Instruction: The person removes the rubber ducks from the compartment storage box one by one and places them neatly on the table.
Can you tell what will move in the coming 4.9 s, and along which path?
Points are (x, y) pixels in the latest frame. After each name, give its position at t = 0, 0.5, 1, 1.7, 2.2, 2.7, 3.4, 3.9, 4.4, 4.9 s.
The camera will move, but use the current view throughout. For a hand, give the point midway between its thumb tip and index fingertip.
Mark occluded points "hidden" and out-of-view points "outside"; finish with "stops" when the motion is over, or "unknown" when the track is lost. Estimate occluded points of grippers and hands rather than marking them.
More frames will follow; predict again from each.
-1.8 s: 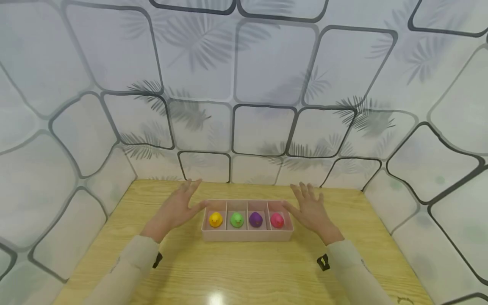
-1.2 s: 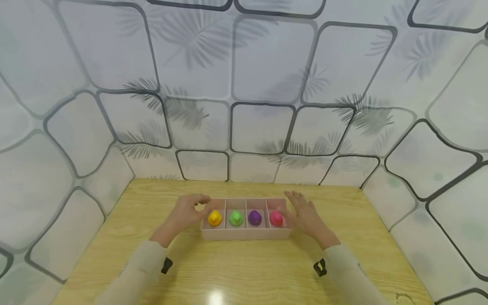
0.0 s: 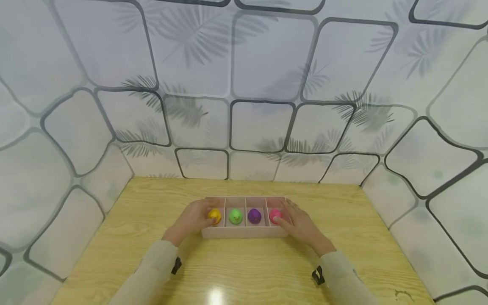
yellow rubber duck: (215, 216) (215, 216) (214, 217) (216, 209) (206, 199) (194, 200) (185, 206) (183, 213) (181, 214) (178, 209)
left hand: (218, 212) (218, 214) (217, 218) (218, 209) (206, 198) (195, 200) (187, 206) (183, 213) (182, 214) (179, 209)

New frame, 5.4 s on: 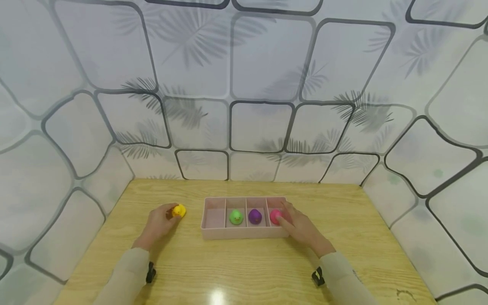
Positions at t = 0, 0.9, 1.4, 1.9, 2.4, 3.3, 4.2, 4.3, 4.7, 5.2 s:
left hand: (179, 211) (204, 193) (226, 204) (235, 210) (238, 212) (238, 214) (239, 217) (240, 218) (240, 217) (239, 210)

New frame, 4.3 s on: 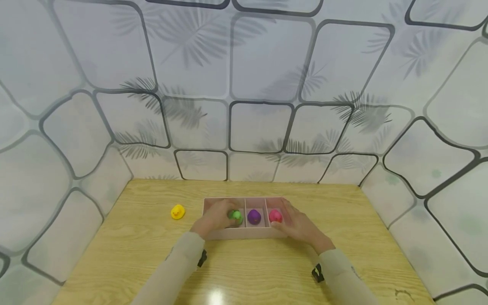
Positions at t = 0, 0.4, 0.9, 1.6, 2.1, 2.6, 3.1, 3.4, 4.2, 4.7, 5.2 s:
green rubber duck: (236, 217) (237, 216) (236, 211) (231, 201) (224, 200) (209, 199) (188, 199) (181, 201) (168, 201) (164, 206) (162, 207)
left hand: (239, 218) (239, 217) (239, 211) (233, 201) (225, 201) (212, 200) (193, 199) (187, 200) (173, 199) (166, 204) (163, 207)

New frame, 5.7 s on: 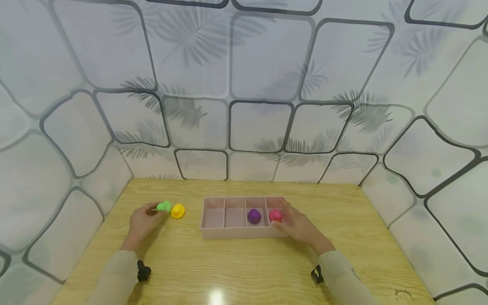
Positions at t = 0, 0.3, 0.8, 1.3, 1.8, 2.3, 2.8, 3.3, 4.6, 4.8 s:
left hand: (164, 207) (164, 207) (164, 209) (163, 210) (160, 208) (176, 189) (202, 189) (217, 192) (253, 204) (254, 208)

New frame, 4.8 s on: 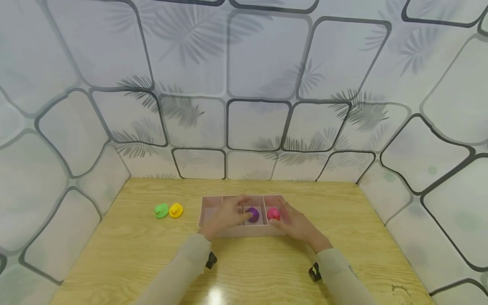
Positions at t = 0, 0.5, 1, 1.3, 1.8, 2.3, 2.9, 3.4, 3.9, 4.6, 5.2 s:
purple rubber duck: (253, 215) (253, 215) (253, 215) (253, 215) (254, 214) (255, 214) (255, 214) (255, 211) (249, 203) (235, 198) (220, 196)
left hand: (252, 207) (256, 211) (257, 211) (256, 214) (256, 214) (257, 214) (258, 214) (258, 213) (253, 204) (239, 198) (223, 197)

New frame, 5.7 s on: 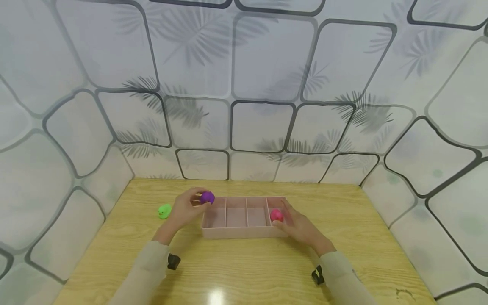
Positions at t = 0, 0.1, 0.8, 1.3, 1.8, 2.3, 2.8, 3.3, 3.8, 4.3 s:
purple rubber duck: (207, 198) (204, 198) (188, 198) (172, 199) (161, 200) (154, 201) (150, 203) (150, 206) stops
left hand: (210, 199) (206, 199) (190, 197) (174, 198) (162, 199) (155, 201) (150, 203) (150, 206) stops

